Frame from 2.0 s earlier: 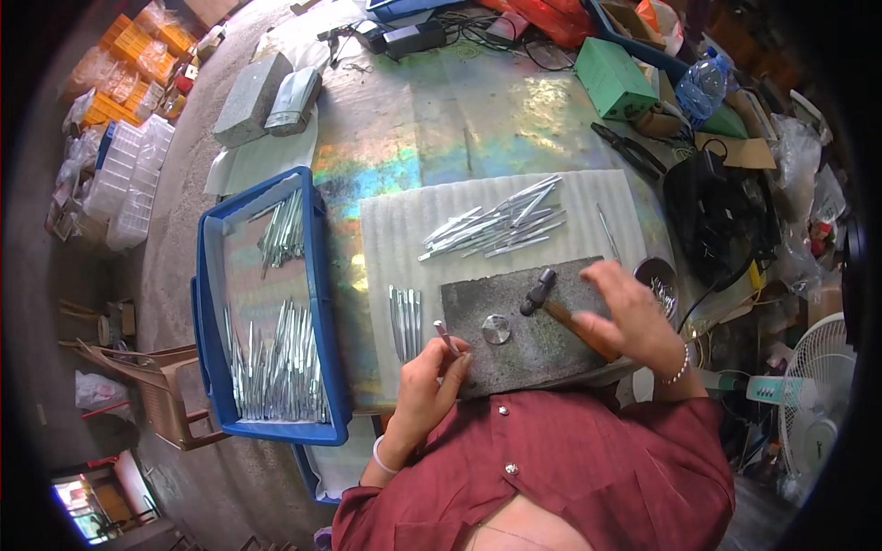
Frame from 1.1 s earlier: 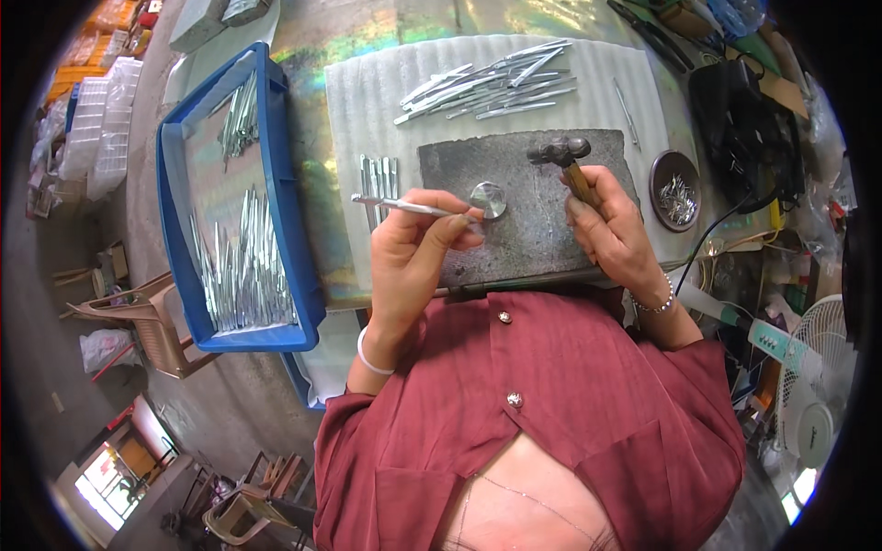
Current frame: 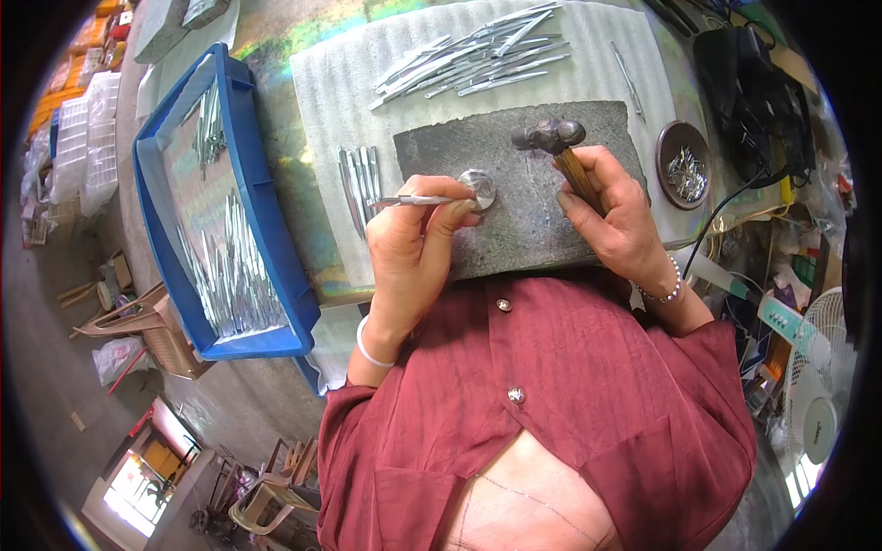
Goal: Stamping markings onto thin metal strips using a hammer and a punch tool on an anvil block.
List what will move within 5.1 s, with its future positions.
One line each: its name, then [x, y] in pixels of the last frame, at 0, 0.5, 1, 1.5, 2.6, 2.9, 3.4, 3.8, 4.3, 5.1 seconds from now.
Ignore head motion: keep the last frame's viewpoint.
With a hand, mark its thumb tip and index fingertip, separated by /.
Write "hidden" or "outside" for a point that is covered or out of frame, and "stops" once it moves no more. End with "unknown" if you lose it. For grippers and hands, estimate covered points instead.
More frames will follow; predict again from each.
ball-peen hammer with wooden handle: [568, 163] [569, 159] [487, 219] [550, 244] [531, 150] stops
thin silver metal strip: [425, 201] [452, 215] [508, 222] [502, 208] [401, 176] [409, 194] [459, 197] [498, 206] [497, 222] [524, 235]
pointed metal tool with small screw: [627, 79] [627, 79] [627, 79] [627, 79] [627, 79] [627, 79] [654, 87] [508, 229] [506, 204] [523, 209]
left hand: [461, 203]/[464, 195] [461, 205]/[471, 194] [477, 219]/[488, 196] [478, 209]/[484, 199] [427, 185]/[445, 163] [435, 212]/[448, 194] [464, 215]/[474, 179] [491, 228]/[494, 201] [494, 240]/[490, 224] [513, 254]/[510, 247]
right hand: [567, 200]/[561, 167] [563, 203]/[557, 164] [503, 256]/[489, 215] [617, 303]/[594, 242] [612, 157]/[604, 120] [632, 72]/[635, 52] [658, 86]/[653, 83] [515, 215]/[512, 197] [496, 225]/[503, 199] [522, 217]/[529, 219]

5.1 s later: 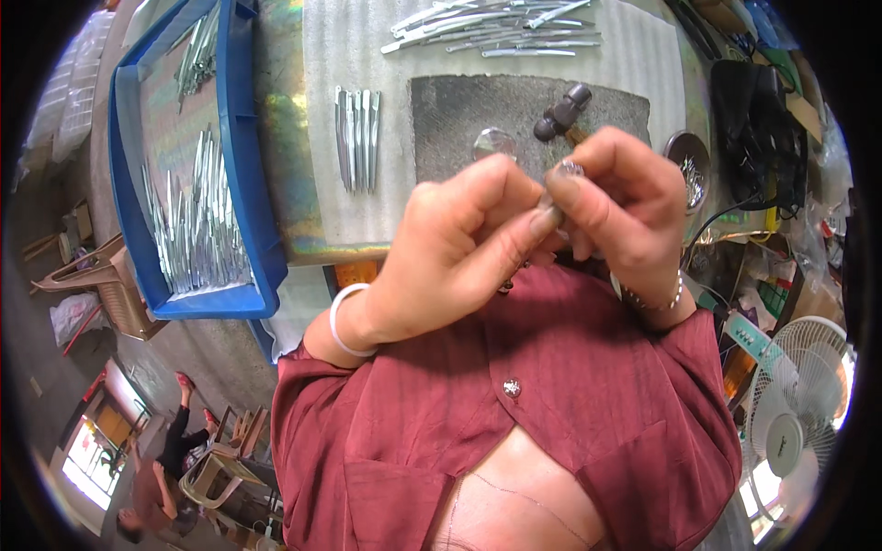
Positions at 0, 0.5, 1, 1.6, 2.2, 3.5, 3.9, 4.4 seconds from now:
thin silver metal strip: [549, 204] [557, 233] [564, 228] [571, 209] [471, 145] [515, 245] [509, 237] [504, 242]
pointed metal tool with small screw: [568, 172] [567, 222] [573, 217] [579, 198] [661, 67] [651, 75] stops
left hand: [534, 222]/[531, 215] [577, 196]/[557, 197] [591, 181]/[568, 190] [597, 183]/[575, 179] [428, 134]/[420, 109] [520, 251]/[506, 250] [513, 243]/[503, 244] [517, 252]/[489, 248]
right hand: [560, 182]/[563, 187] [580, 142]/[578, 161] [589, 138]/[585, 153] [616, 119]/[605, 138] [646, 74]/[643, 45] [517, 203]/[514, 204] [508, 196]/[506, 200] [506, 189]/[493, 196]

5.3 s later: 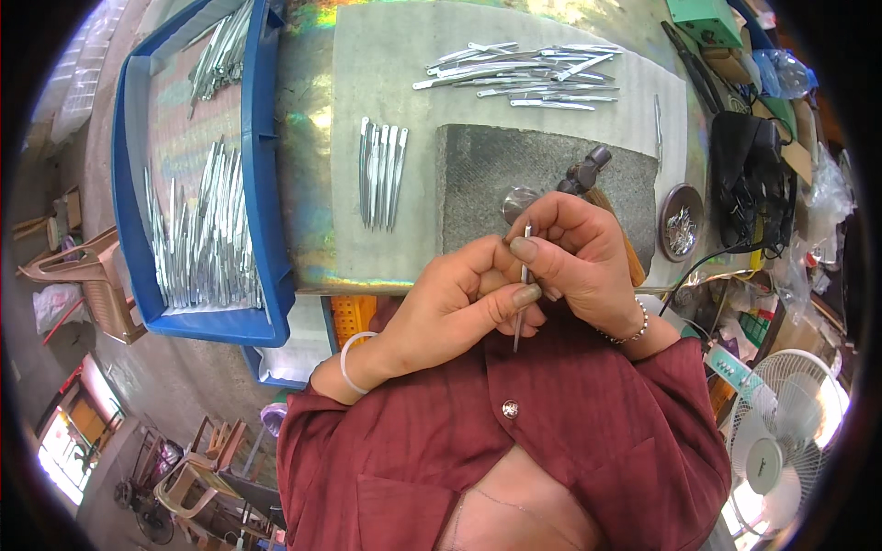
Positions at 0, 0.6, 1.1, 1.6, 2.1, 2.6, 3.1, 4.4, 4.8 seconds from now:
ball-peen hammer with wooden handle: [597, 196] [597, 196] [597, 196] [597, 196] [598, 203] [607, 212] [604, 211] [693, 194] [694, 208]
thin silver metal strip: [522, 285] [518, 280] [445, 267] [328, 143] [360, 155] hidden hidden [356, 161] [356, 161]
thin silver metal strip: hidden hidden hidden hidden hidden hidden [464, 63] [427, 120] [467, 218]
left hand: [527, 287]/[527, 281] [529, 292]/[501, 285] [439, 291]/[445, 249] [338, 155]/[329, 140] [360, 156]/[351, 138] [393, 116]/[384, 92] [435, 53]/[431, 45] [389, 112]/[381, 99] [443, 221]/[433, 206]
right hand: [522, 244]/[519, 240] [534, 241]/[523, 245] [520, 258]/[513, 256] [622, 218]/[623, 195] [609, 229]/[614, 189] [611, 234]/[618, 196] [607, 230]/[612, 201] [688, 204]/[693, 192] [683, 222]/[693, 219]

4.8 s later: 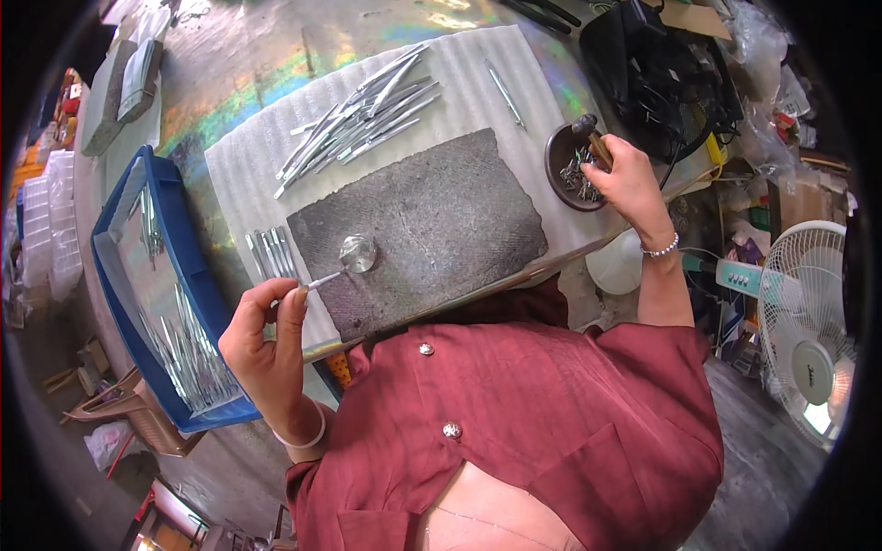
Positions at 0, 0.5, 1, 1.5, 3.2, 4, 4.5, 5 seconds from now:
ball-peen hammer with wooden handle: [597, 143] [586, 140] [600, 138] [590, 138] [401, 242] [364, 243] [403, 217] [414, 209]
thin silver metal strip: [317, 284] [320, 296] [310, 288] [310, 289] [332, 276] [278, 293] [312, 270] [312, 272]
left hand: [298, 295]/[287, 288] [344, 286]/[334, 274] [339, 282]/[335, 273] [342, 281]/[336, 271] [332, 274]/[356, 269] [286, 292]/[296, 280] [350, 263]/[348, 259] [350, 260]/[347, 260]
right hand: [589, 164]/[602, 154] [587, 156]/[597, 151] [592, 157]/[597, 155] [574, 155]/[572, 145] [376, 282]/[386, 268] [383, 266]/[363, 226] [412, 235]/[397, 201] [415, 244]/[402, 218]

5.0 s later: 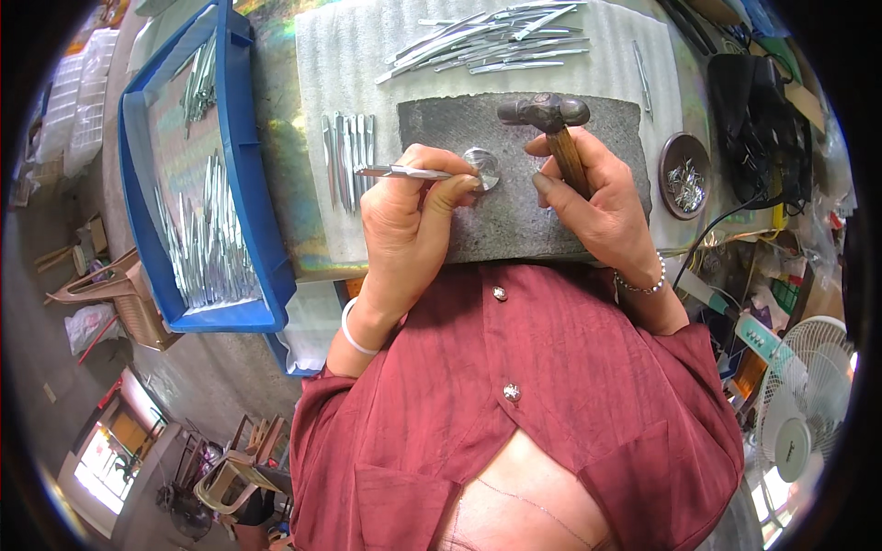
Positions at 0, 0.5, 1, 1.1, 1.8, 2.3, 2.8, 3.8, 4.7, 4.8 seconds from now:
ball-peen hammer with wooden handle: [562, 147] [557, 137] [510, 230] [515, 176] [607, 261] [651, 291] [631, 158] [551, 133] stops
thin silver metal strip: [413, 174] [476, 208] [511, 200] [519, 199] [516, 193] [518, 194] [379, 156] [413, 192] [504, 201] [507, 205]
pointed metal tool with small screw: [642, 79] [642, 79] [642, 79] [642, 79] [642, 79] [642, 79] [642, 79] hidden [520, 186] [523, 193]
left hand: [465, 175]/[465, 173] [469, 188]/[481, 176] [482, 216]/[499, 193] [488, 196]/[495, 183] [485, 190]/[486, 184] [481, 185]/[485, 180] [427, 165]/[443, 169] [423, 196]/[442, 175] [498, 223]/[503, 205] [499, 228]/[504, 209]
right hand: [540, 183]/[536, 151] [549, 177]/[538, 126] [499, 247]/[508, 221] [520, 240]/[514, 214] [623, 290]/[618, 235] [652, 326]/[658, 256] [645, 195]/[642, 137] [649, 61]/[653, 44] [511, 208]/[513, 185] [508, 214]/[514, 190]

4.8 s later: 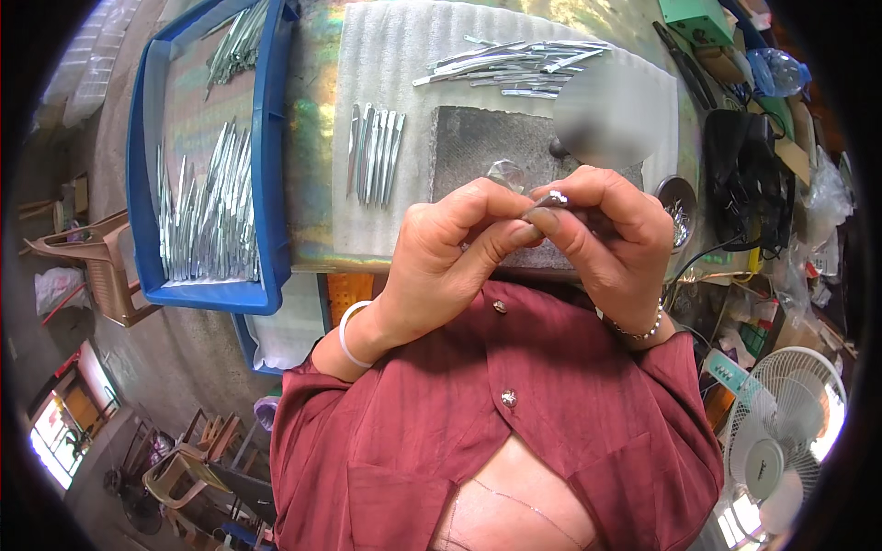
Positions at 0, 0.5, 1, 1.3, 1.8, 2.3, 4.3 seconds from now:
thin silver metal strip: [536, 209] [537, 219] [538, 220] [538, 220] [522, 241] [529, 243] [530, 256]
pointed metal tool with small screw: [555, 198] [554, 197] [557, 190] [550, 188] [529, 237] [537, 239] [538, 253]
left hand: [526, 229]/[532, 213] [532, 234]/[533, 228] [536, 229]/[533, 231] [529, 238]/[535, 233] [543, 201]/[526, 210] [553, 206]/[533, 212] [563, 205]/[540, 233]
right hand: [540, 215]/[548, 195] [544, 216]/[552, 198] [548, 212]/[556, 197] [548, 207]/[554, 204] [540, 152]/[535, 165] [548, 158]/[541, 171] [583, 176]/[571, 194]

